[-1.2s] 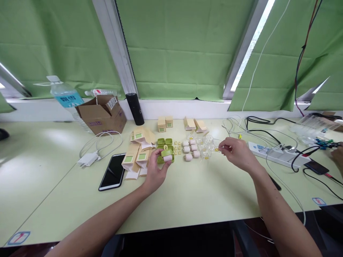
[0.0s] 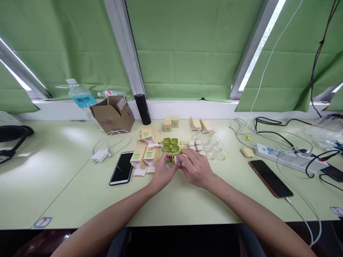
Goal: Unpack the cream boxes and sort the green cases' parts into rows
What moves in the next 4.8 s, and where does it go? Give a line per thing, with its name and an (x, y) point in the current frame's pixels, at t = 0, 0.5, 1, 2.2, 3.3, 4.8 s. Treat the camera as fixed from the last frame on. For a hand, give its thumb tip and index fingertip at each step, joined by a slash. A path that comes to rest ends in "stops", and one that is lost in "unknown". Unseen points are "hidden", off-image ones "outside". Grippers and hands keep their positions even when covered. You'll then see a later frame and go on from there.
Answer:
pale pink roller: (178, 161) (182, 164) (182, 164) (180, 164) (201, 145) (202, 155)
left hand: (180, 161)/(173, 159) (177, 163)/(177, 161) (178, 164)/(181, 159) (174, 161)/(178, 163) (178, 164)/(177, 155) (178, 164)/(179, 154)
right hand: (182, 163)/(177, 158) (183, 168)/(180, 162) (181, 170)/(178, 160) (180, 166)/(176, 160) (200, 148)/(200, 142) (221, 153)/(216, 151)

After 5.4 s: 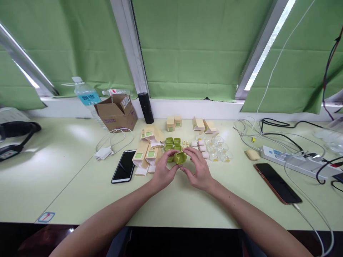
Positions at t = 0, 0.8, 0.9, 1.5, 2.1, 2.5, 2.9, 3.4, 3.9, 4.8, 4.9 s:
green case lid: (180, 158) (183, 159) (184, 159) (184, 160) (183, 161) (184, 159) (184, 161) (184, 161) (185, 161) (184, 167) (184, 167)
left hand: (179, 163)/(177, 153) (181, 163)/(180, 161) (180, 162)/(180, 162) (178, 161)/(181, 163) (176, 162)/(181, 166) (179, 164)/(179, 151) (182, 161)/(182, 162) (180, 161)/(179, 158) (182, 164)/(182, 155) (184, 173)/(187, 160) (183, 173)/(188, 161)
right hand: (182, 167)/(181, 151) (187, 161)/(185, 152) (187, 160)/(184, 155) (185, 162)/(185, 157) (185, 164)/(184, 159) (186, 165)/(186, 152) (184, 167)/(184, 156) (184, 167)/(185, 159) (185, 165)/(183, 157) (188, 167)/(184, 167) (189, 166)/(185, 169)

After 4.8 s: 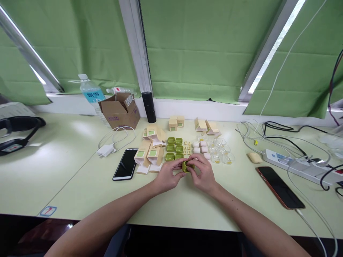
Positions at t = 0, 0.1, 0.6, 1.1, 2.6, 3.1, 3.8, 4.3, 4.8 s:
left hand: (186, 173)/(189, 160) (184, 173)/(189, 161) (186, 172)/(186, 161) (183, 175)/(186, 164) (177, 170)/(178, 174) (177, 171)/(179, 174) (176, 171)/(179, 173) (168, 147)/(170, 145) (175, 124)/(174, 117)
right hand: (190, 167)/(186, 167) (190, 167)/(186, 169) (191, 165)/(188, 168) (195, 156)/(192, 159) (196, 157)/(193, 159) (195, 158)/(191, 160) (195, 158)/(192, 161) (192, 164)/(191, 168) (169, 208)/(177, 204)

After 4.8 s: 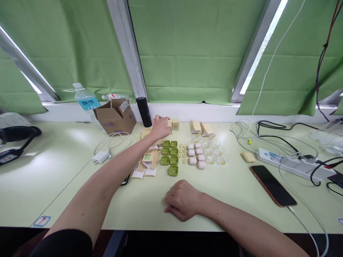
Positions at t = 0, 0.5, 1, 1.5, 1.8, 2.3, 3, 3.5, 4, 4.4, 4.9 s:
cream paper box: (176, 124) (177, 126) (178, 125) (180, 161) (183, 186) (188, 184) (186, 187) (186, 186) (187, 184) (188, 181) (190, 180)
left hand: (170, 127)/(169, 120) (177, 129)/(178, 118) (179, 126)/(180, 119) (173, 164)/(182, 155) (175, 184)/(188, 182) (182, 188)/(180, 184) (177, 180)/(185, 183) (176, 181)/(186, 182) (176, 181)/(185, 184) (175, 180)/(181, 184) (178, 179)/(184, 184)
right hand: (165, 212)/(173, 207) (165, 213)/(172, 208) (165, 213)/(173, 207) (199, 163)/(196, 167) (194, 183)/(188, 161) (189, 193)/(187, 168) (196, 189)/(188, 190) (196, 185)/(189, 185) (198, 174)/(194, 175) (196, 180)/(190, 182) (193, 179)/(190, 182)

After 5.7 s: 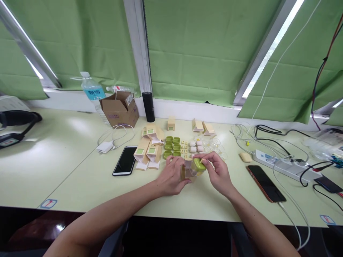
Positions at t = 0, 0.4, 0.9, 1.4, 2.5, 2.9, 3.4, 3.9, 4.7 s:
cream paper box: (188, 170) (189, 170) (182, 159) (181, 150) (188, 144) (184, 146) (187, 145) (186, 147) (189, 146)
green case lid with roller: (199, 165) (205, 154) (198, 174) stops
clear plastic cup: (195, 170) (201, 160) (197, 181) stops
left hand: (189, 179)/(187, 168) (186, 176)/(185, 167) (178, 159)/(171, 151) (172, 144)/(169, 138) (181, 157)/(178, 144) (181, 158)/(177, 146) (184, 165)/(179, 148) (177, 152)/(179, 145) (183, 152)/(182, 156)
right hand: (204, 160)/(202, 162) (210, 146)/(210, 150) (202, 171)/(200, 173) (194, 150)/(186, 150) (188, 148)/(189, 140) (186, 151)/(189, 140) (190, 147)/(191, 140) (188, 147)/(190, 141) (190, 148)/(194, 144)

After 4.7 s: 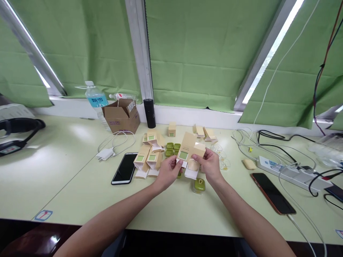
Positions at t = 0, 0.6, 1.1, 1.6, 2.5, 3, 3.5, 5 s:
cream paper box: (190, 153) (184, 130) (186, 131) stops
green case lid with roller: (200, 184) (200, 184) (200, 184) (200, 183) (189, 175) (194, 169) (175, 158) (177, 159)
clear plastic cup: (199, 190) (199, 190) (199, 190) (199, 189) (193, 182) (190, 178) (189, 178) (218, 172)
left hand: (184, 160)/(184, 163) (182, 130)/(182, 135) (188, 129)/(184, 130) (184, 157)/(187, 154) (189, 183)/(190, 167) (189, 182)/(191, 163) (178, 164)/(172, 154) (179, 165)/(173, 156)
right hand: (191, 155)/(195, 151) (212, 152)/(212, 151) (209, 160)/(207, 159) (202, 178)/(202, 177) (192, 170)/(192, 173) (195, 164)/(197, 167) (193, 176)/(193, 177) (220, 168)/(219, 166)

